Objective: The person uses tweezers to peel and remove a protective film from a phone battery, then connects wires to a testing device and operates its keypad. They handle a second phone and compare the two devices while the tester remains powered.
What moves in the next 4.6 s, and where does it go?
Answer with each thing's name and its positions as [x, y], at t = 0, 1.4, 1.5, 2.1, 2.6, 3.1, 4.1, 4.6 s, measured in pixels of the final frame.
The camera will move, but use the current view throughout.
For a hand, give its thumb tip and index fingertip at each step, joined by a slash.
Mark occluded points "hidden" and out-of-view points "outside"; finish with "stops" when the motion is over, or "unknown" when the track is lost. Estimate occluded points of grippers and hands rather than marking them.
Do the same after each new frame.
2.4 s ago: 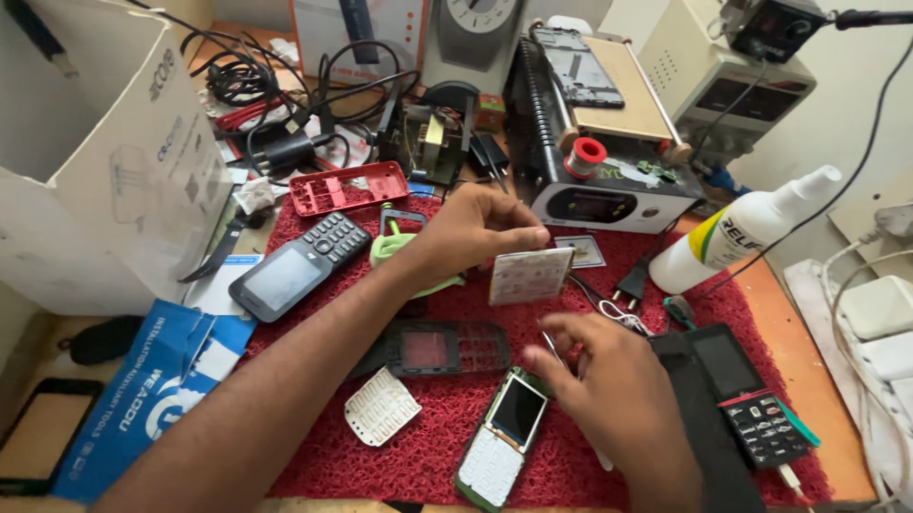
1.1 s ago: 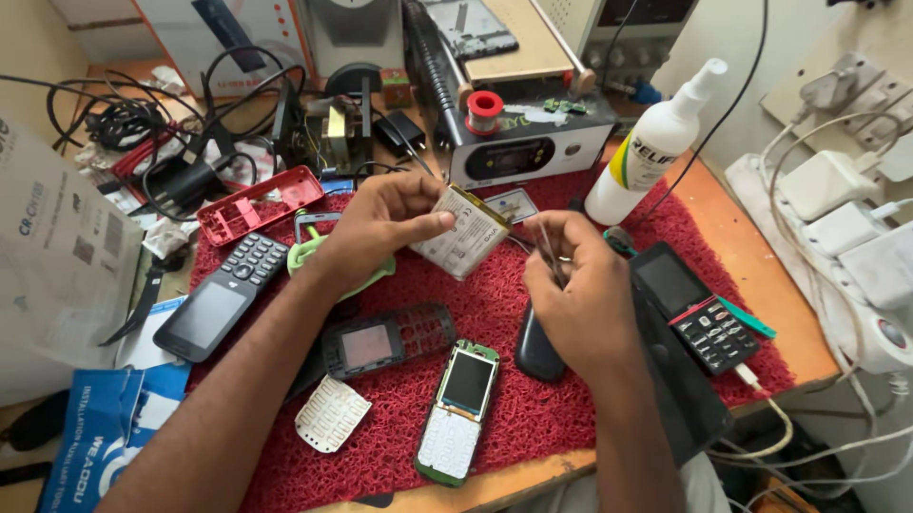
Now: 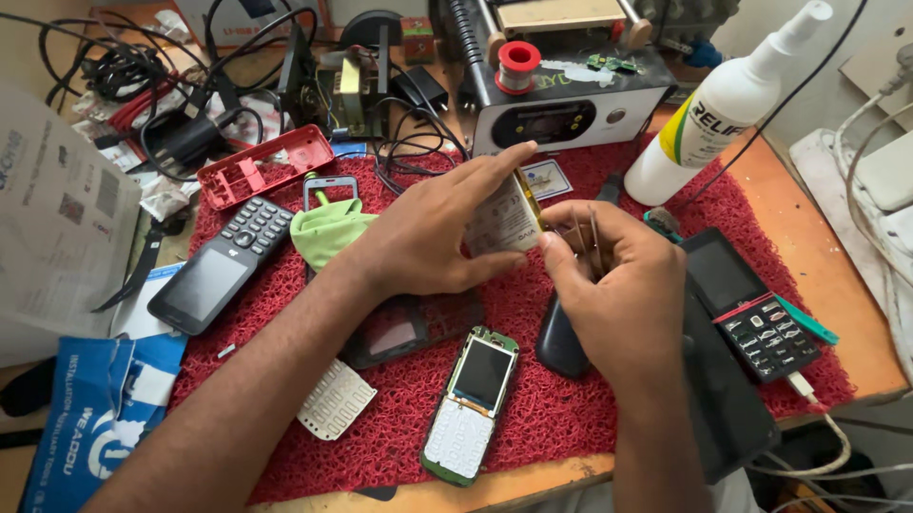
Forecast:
silver Vivo phone battery: [502, 218] [502, 210] [500, 213] [491, 206] [479, 223] [481, 233] stops
metal tweezers: [589, 245] [595, 243] [594, 245] [566, 220] [578, 246] [575, 260] [552, 265] [554, 250]
strip of yellow film tape: [529, 197] [531, 192] [529, 195] [522, 190] [515, 214] [518, 225] stops
left hand: [517, 266]/[527, 137] [522, 254]/[520, 125] [522, 257]/[523, 129] [505, 244]/[502, 130] [485, 266]/[518, 148] [481, 274]/[522, 163] [481, 279]/[523, 168] [473, 279]/[522, 167]
right hand: [545, 238]/[549, 221] [552, 240]/[553, 220] [552, 240]/[553, 220] [558, 234]/[558, 208] [569, 251]/[564, 223] [554, 264]/[548, 239] [542, 272]/[533, 245] [538, 260]/[531, 227]

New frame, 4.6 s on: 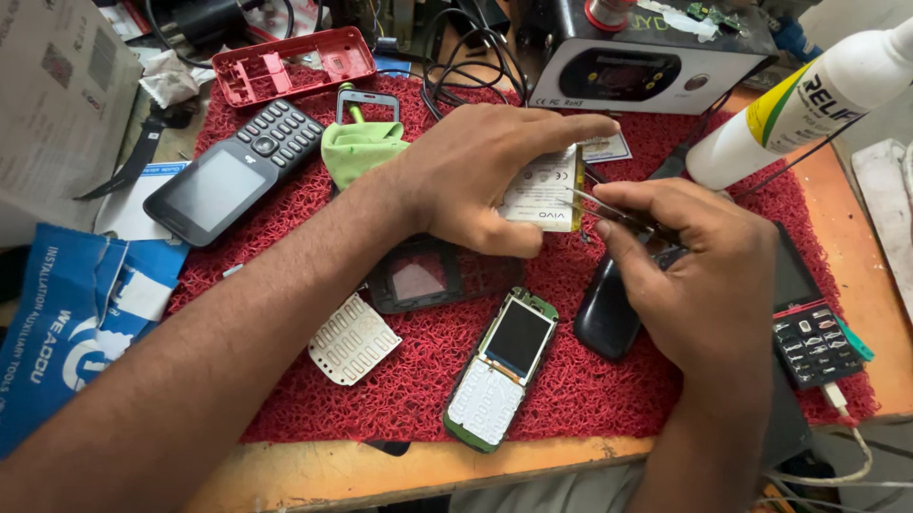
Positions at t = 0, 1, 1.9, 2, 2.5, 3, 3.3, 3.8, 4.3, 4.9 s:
silver Vivo phone battery: [536, 191] [542, 193] [551, 194] [556, 196] [556, 185] [546, 178] [550, 177] stops
metal tweezers: [628, 218] [623, 218] [632, 217] [635, 214] [642, 213] [641, 212] [647, 217] [644, 214] [647, 211] [654, 208]
strip of yellow film tape: [578, 188] [585, 193] [594, 192] [599, 192] [600, 181] [588, 175] stops
left hand: [518, 237]/[602, 117] [529, 247]/[622, 70] [529, 249]/[623, 70] [537, 249]/[624, 72] [547, 240]/[620, 108] [543, 227]/[610, 105] [540, 227]/[608, 106] [539, 225]/[610, 109] [551, 223]/[604, 108] [554, 224]/[605, 114]
right hand: [604, 227]/[606, 187] [605, 222]/[613, 193] [611, 219]/[624, 185] [617, 210]/[626, 178] [624, 218]/[632, 185] [628, 212]/[629, 183] [634, 216]/[630, 189] [634, 215]/[631, 187] [634, 210]/[634, 179] [633, 204]/[637, 173]

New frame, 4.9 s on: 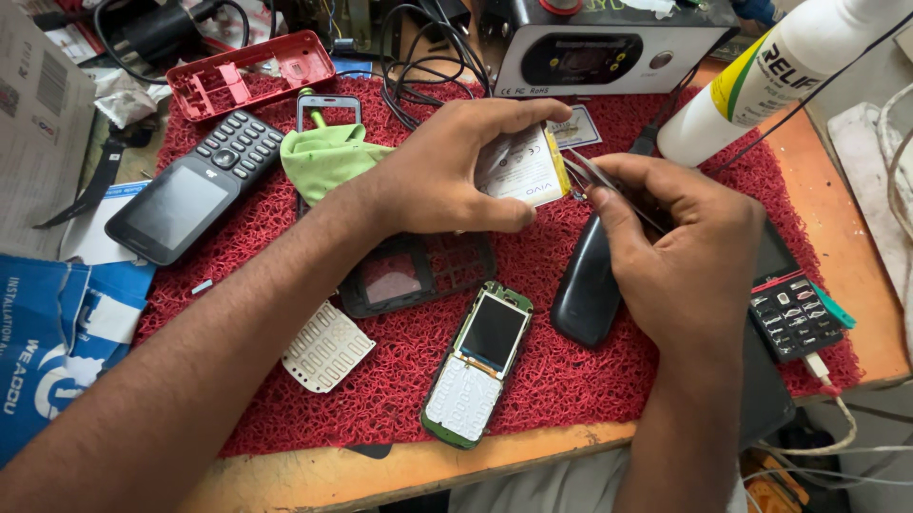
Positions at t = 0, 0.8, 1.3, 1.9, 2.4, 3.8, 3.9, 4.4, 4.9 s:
silver Vivo phone battery: [519, 168] [519, 171] [515, 175] [513, 179] [512, 184] [505, 191] stops
strip of yellow film tape: [558, 161] [560, 165] [556, 170] [555, 172] [553, 179] stops
left hand: [520, 215]/[564, 101] [518, 223]/[569, 106] [511, 225]/[569, 109] [515, 227]/[573, 111] [515, 233]/[579, 115] [534, 213]/[573, 132] [534, 208]/[566, 135] [543, 196]/[569, 134] [543, 190]/[568, 135]
right hand: [596, 189]/[598, 158] [599, 198]/[600, 174] [594, 199]/[595, 173] [592, 202]/[596, 177] [593, 202]/[596, 180] [595, 207]/[594, 192] stops

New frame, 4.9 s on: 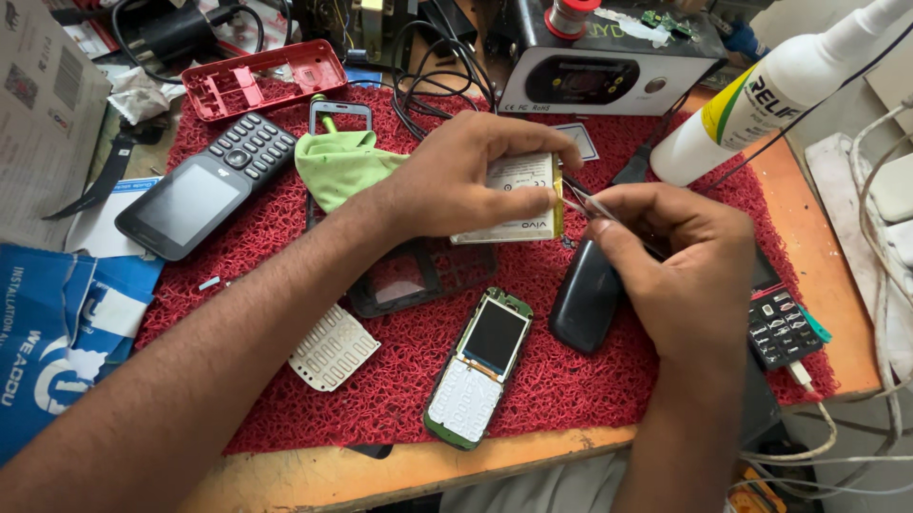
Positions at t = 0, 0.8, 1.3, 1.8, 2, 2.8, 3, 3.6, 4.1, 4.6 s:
strip of yellow film tape: [558, 197] [546, 214] [545, 212] [545, 216] [547, 214] [548, 209] [554, 207] [554, 212] stops
left hand: [551, 203]/[574, 152] [533, 206]/[573, 173] [529, 202]/[566, 168] [532, 207]/[567, 174] [533, 206]/[571, 172] [533, 202]/[569, 167] [543, 196]/[574, 160] [543, 203]/[572, 165] [542, 201]/[572, 164] [541, 206]/[564, 169]

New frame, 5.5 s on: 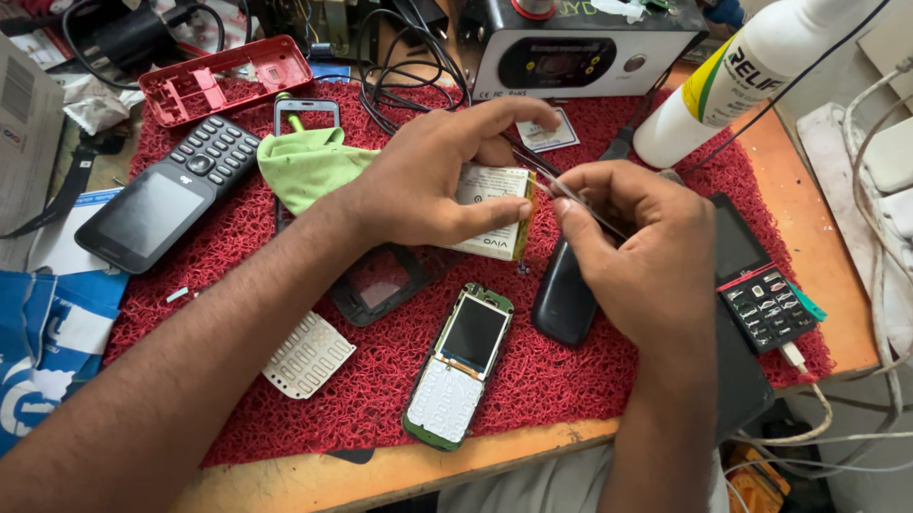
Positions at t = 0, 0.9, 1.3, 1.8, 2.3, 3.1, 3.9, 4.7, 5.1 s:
silver Vivo phone battery: [485, 211] [486, 202] [480, 196] [461, 175] [458, 209] [461, 222] [459, 233] [450, 209] [437, 178]
metal tweezers: [585, 207] [583, 191] [576, 187] [580, 181] [617, 175] [581, 240] [568, 255] [565, 262] [563, 269]
strip of yellow film tape: [526, 214] [529, 202] [528, 196] [526, 189] [506, 208] [506, 229] [502, 246] [501, 240] [500, 237]
left hand: [520, 218]/[551, 115] [519, 206]/[533, 53] [513, 196]/[535, 63] [488, 161]/[506, 73] [487, 178]/[522, 117] [495, 188]/[529, 177] [491, 200]/[497, 207] [483, 172]/[486, 184] [466, 134]/[473, 150]
right hand: [561, 204]/[560, 191] [565, 189]/[565, 177] [562, 186]/[558, 183] [569, 183]/[565, 180] [586, 177]/[583, 168] [533, 234]/[536, 236] [536, 252]/[544, 250] [531, 262]/[537, 258] [530, 265]/[537, 260]

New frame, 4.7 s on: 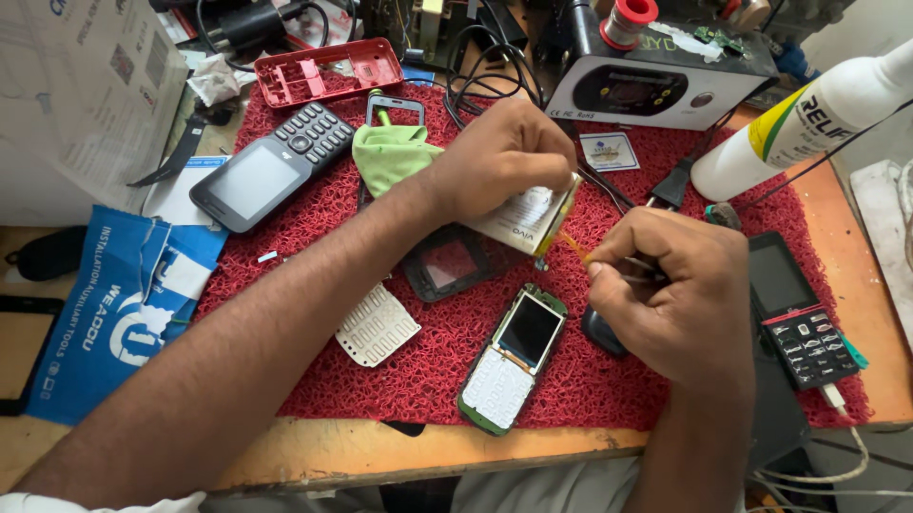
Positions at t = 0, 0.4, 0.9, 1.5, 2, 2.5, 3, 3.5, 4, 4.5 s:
silver Vivo phone battery: [522, 211] [513, 181] [513, 173] [511, 161] [509, 186] [512, 189] [471, 140] [479, 153] [480, 161] [489, 159]
metal tweezers: [638, 271] [635, 277] [635, 285] [638, 279] [664, 252] [670, 248] [684, 243] [698, 239] [700, 242] [696, 219]
strip of yellow film tape: [572, 245] [572, 241] [573, 246] [576, 222] [583, 205] [595, 203] [724, 208] [659, 177] [653, 202] [658, 191]
left hand: [561, 179]/[558, 192] [550, 143]/[550, 159] [545, 134]/[548, 143] [540, 113]/[551, 132] [554, 138]/[555, 179] [559, 141]/[541, 183] [518, 88]/[517, 135] [524, 114]/[501, 151] [533, 119]/[504, 156] [540, 118]/[519, 157]
right hand: [603, 267]/[609, 264] [603, 270]/[611, 266] [604, 277]/[613, 264] [606, 265]/[613, 254] [628, 237]/[639, 237] [646, 229]/[646, 242] [754, 209]/[746, 224] [667, 213]/[679, 172] [621, 222]/[658, 221] [647, 200]/[673, 212]

